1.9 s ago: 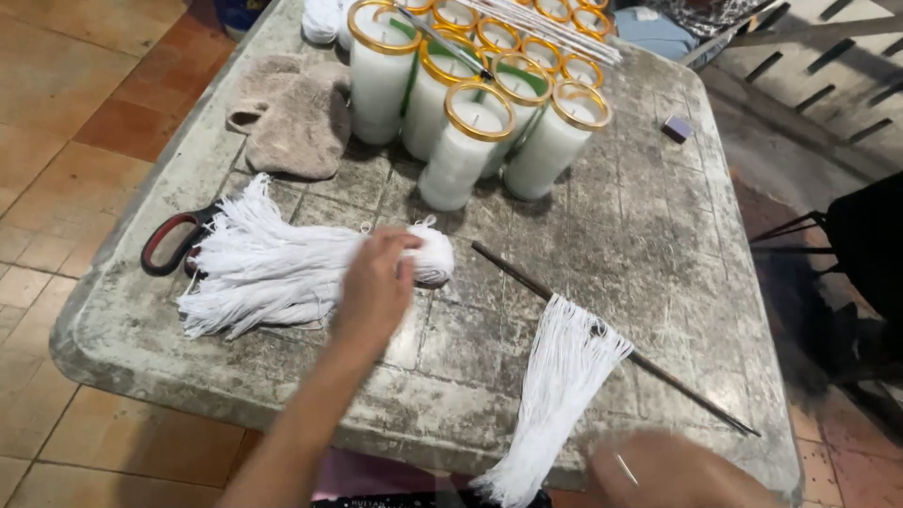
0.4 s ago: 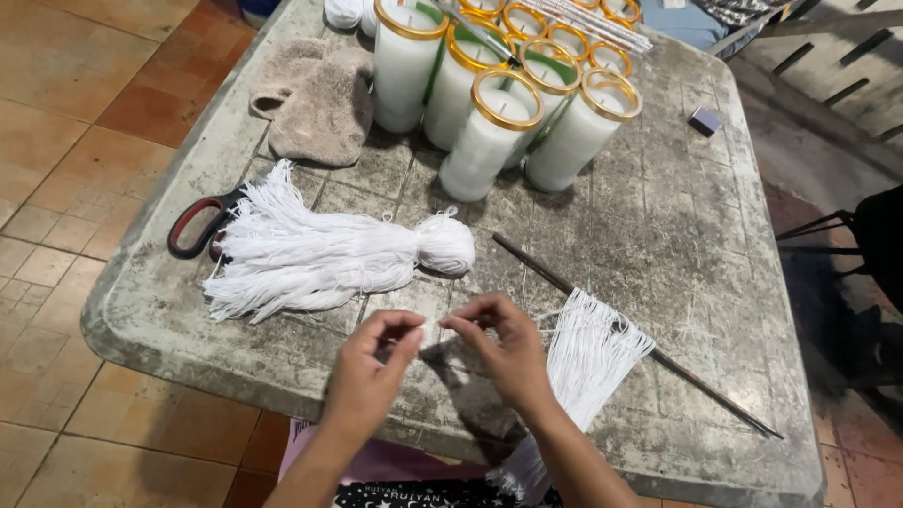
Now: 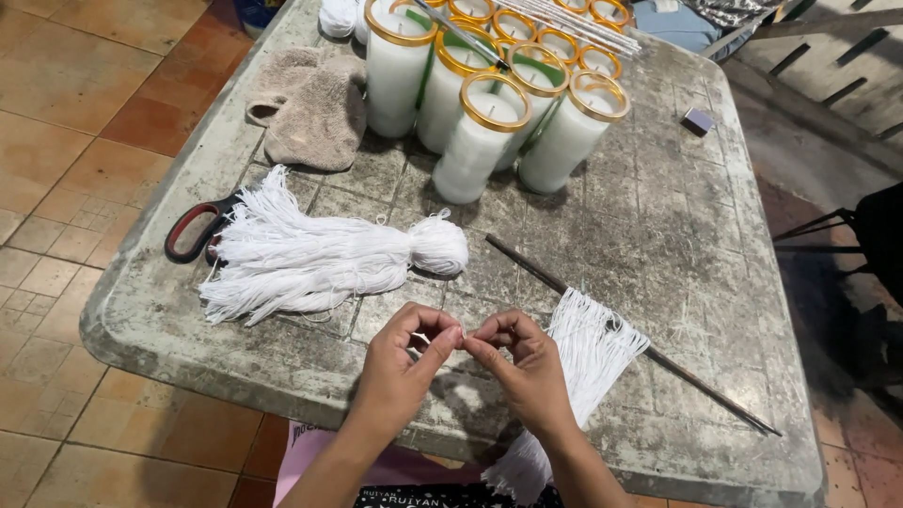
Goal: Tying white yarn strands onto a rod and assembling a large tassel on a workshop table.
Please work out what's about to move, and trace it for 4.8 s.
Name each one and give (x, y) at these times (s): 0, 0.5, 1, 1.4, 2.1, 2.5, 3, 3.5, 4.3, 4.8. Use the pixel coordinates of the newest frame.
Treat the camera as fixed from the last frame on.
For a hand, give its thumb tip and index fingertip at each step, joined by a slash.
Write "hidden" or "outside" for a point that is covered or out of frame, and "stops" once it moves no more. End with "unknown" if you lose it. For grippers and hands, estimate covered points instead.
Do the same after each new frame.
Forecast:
loose white yarn strands: (463, 336) (465, 337) (519, 315) (471, 339) (468, 372) (483, 354) (509, 351) (512, 352) (492, 361) (494, 365)
left hand: (456, 332)/(455, 335) (461, 332)/(460, 337) (452, 341)/(467, 362) (444, 355)/(450, 367) (484, 370)/(481, 370) (498, 364)/(496, 370) (505, 348)/(499, 344) (519, 367)/(512, 362) (481, 340)/(474, 346) (486, 356)/(483, 361)
right hand: (469, 344)/(479, 338) (469, 348)/(478, 342) (601, 291)/(615, 294) (475, 360)/(473, 330) (492, 383)/(492, 372) (514, 352)/(513, 344) (511, 364)/(512, 358) (516, 345)/(509, 357) (507, 359)/(506, 364) (514, 360)/(491, 343)

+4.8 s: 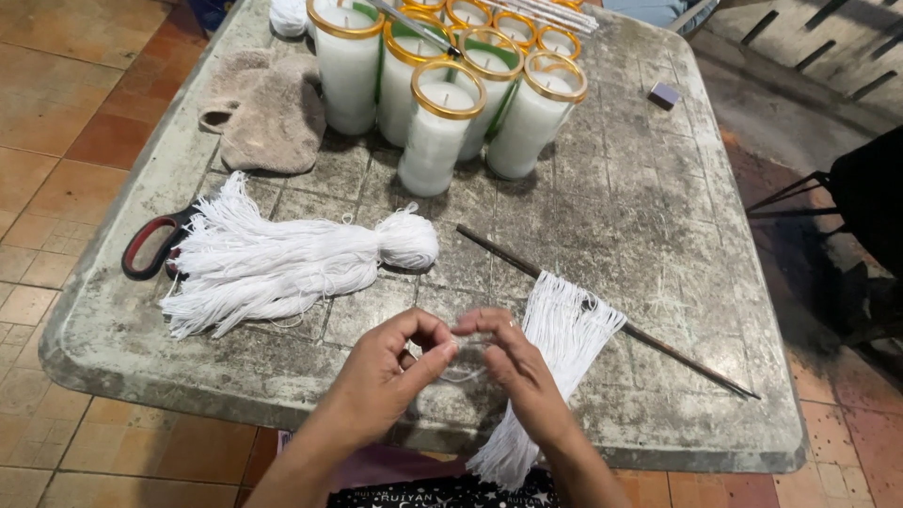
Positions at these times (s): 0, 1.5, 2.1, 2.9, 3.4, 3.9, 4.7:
loose white yarn strands: (460, 360) (447, 361) (454, 355) (468, 327) (478, 307) (454, 318) (478, 299)
left hand: (451, 352)/(449, 356) (392, 281)/(383, 242) (388, 319)/(387, 286) (376, 241)/(383, 218) (400, 323)/(418, 312) (366, 338)/(364, 325) (396, 325)/(418, 349)
right hand: (478, 353)/(458, 338) (446, 282)/(443, 271) (448, 281)/(445, 263) unknown

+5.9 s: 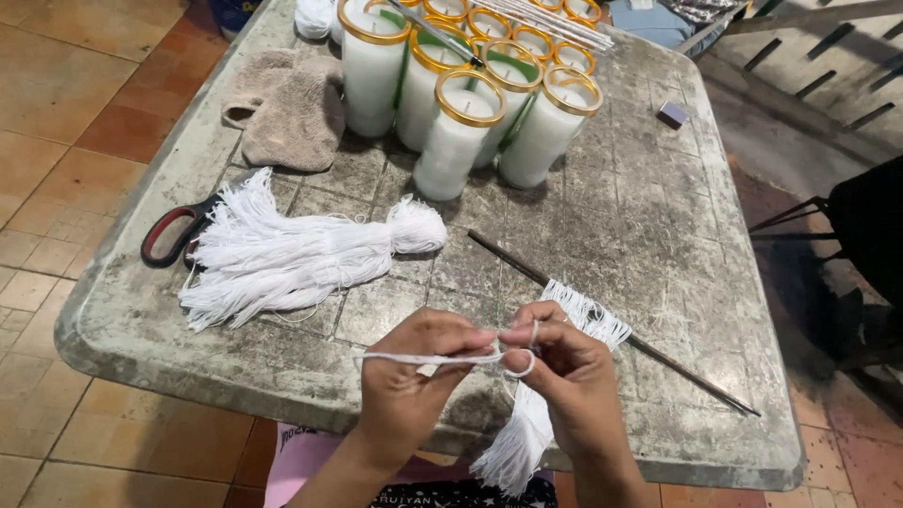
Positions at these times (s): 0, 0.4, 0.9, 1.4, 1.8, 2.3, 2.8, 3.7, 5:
loose white yarn strands: (473, 358) (514, 339) (494, 333) (484, 339) (484, 341) (495, 330) (478, 347) (484, 325) (465, 334)
left hand: (486, 357)/(487, 338) (496, 383)/(497, 395) (480, 334)/(490, 336) (470, 331)/(475, 341) (458, 324)/(469, 336) (480, 344)/(475, 355) (464, 327)/(470, 310) (419, 284)/(413, 287) (406, 330)/(415, 291)
right hand: (509, 358)/(510, 340) (503, 336)/(507, 327) (495, 346)/(498, 342) (495, 334)/(492, 349) (496, 344)/(494, 350) (494, 339)/(479, 328) (502, 326)/(494, 344) (485, 258)/(479, 253) (454, 283)/(447, 269)

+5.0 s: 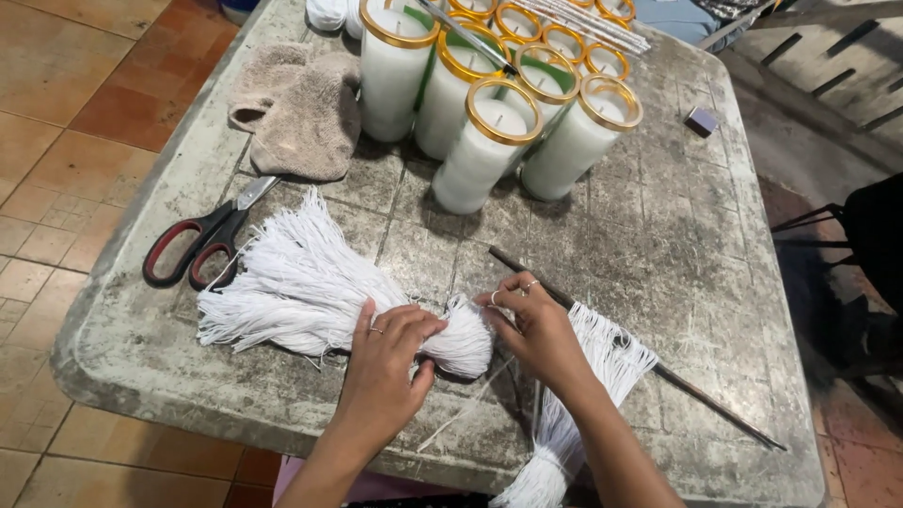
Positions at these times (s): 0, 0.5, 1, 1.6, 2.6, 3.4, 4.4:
large white yarn tassel: (330, 296) (330, 295) (331, 291) (329, 294) (307, 281) (317, 281) (317, 281)
loose white yarn strands: (497, 373) (498, 369) (496, 359) (496, 360) (577, 507) (484, 356) (452, 361)
left hand: (432, 364)/(443, 324) (433, 362)/(444, 323) (431, 360)/(443, 323) (430, 360)/(442, 323) (423, 284)/(428, 255) (366, 357)/(369, 343) (428, 362)/(422, 366)
right hand: (485, 317)/(477, 300) (489, 318)/(486, 312) (489, 315)/(488, 311) (492, 311)/(491, 308) (572, 429)/(568, 428) (545, 350)/(550, 336) (447, 382)/(454, 366)

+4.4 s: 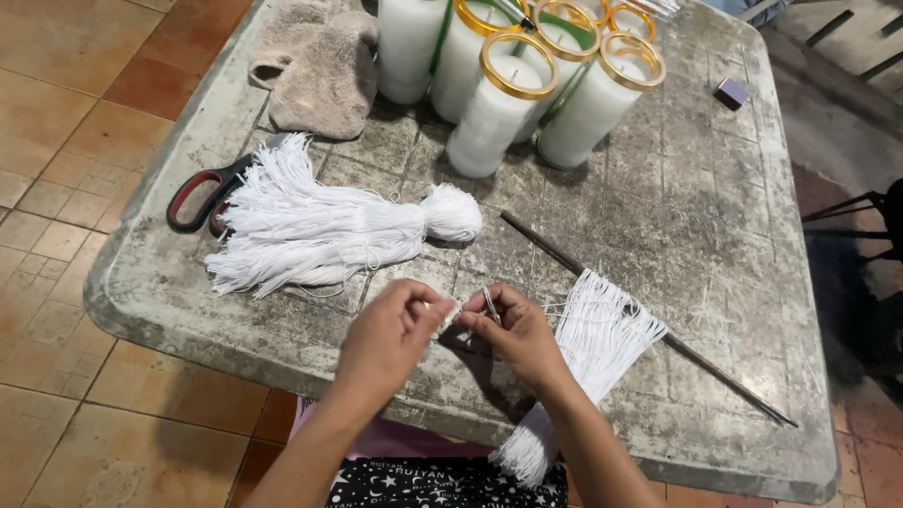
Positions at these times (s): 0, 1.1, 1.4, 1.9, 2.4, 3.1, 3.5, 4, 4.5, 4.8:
loose white yarn strands: (463, 310) (485, 344) (491, 339) (489, 340) (484, 334) (528, 305) (538, 315) (510, 323) (516, 352) (534, 344)
left hand: (440, 310)/(434, 316) (473, 353)/(475, 355) (482, 363)/(488, 362) (461, 353)/(463, 365) (471, 329)/(478, 322) (411, 320)/(415, 319) (465, 315)/(476, 303) (479, 346)/(489, 343) (517, 348)/(528, 338) (541, 391)/(549, 324)
right hand: (457, 328)/(465, 315) (531, 313)/(499, 324) (485, 343)/(472, 343) (487, 346)/(479, 346) (482, 349)/(475, 349) (636, 301)/(633, 315) (615, 325)/(614, 354) (515, 326)/(512, 310) (544, 362)/(552, 352) (548, 342)/(555, 327)

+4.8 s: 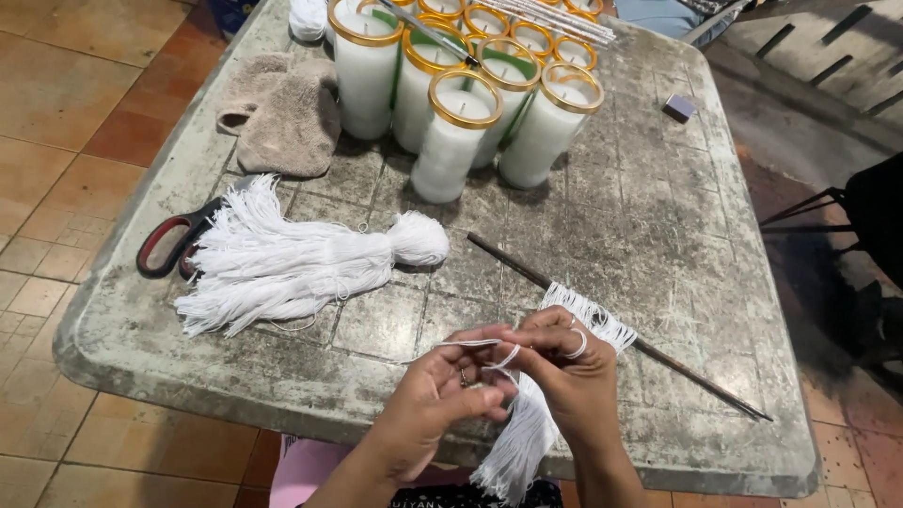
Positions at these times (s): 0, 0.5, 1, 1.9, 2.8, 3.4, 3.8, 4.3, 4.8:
loose white yarn strands: (494, 356) (481, 380) (486, 398) (496, 356) (483, 360) (483, 370) (479, 361) stops
left hand: (502, 398)/(508, 336) (501, 370)/(512, 363) (497, 381)/(501, 356) (492, 329)/(486, 333) (475, 333)/(478, 342) (475, 343)/(478, 349) (463, 333)/(466, 338) (469, 328)/(452, 310) (469, 334)/(458, 313)
right hand: (508, 352)/(512, 337) (491, 384)/(487, 370) (511, 380)/(510, 368) (497, 328)/(495, 327) (492, 338)/(492, 345) (486, 346)/(487, 352) (486, 346)/(490, 348) (492, 352)/(500, 356) (482, 347)/(485, 357)

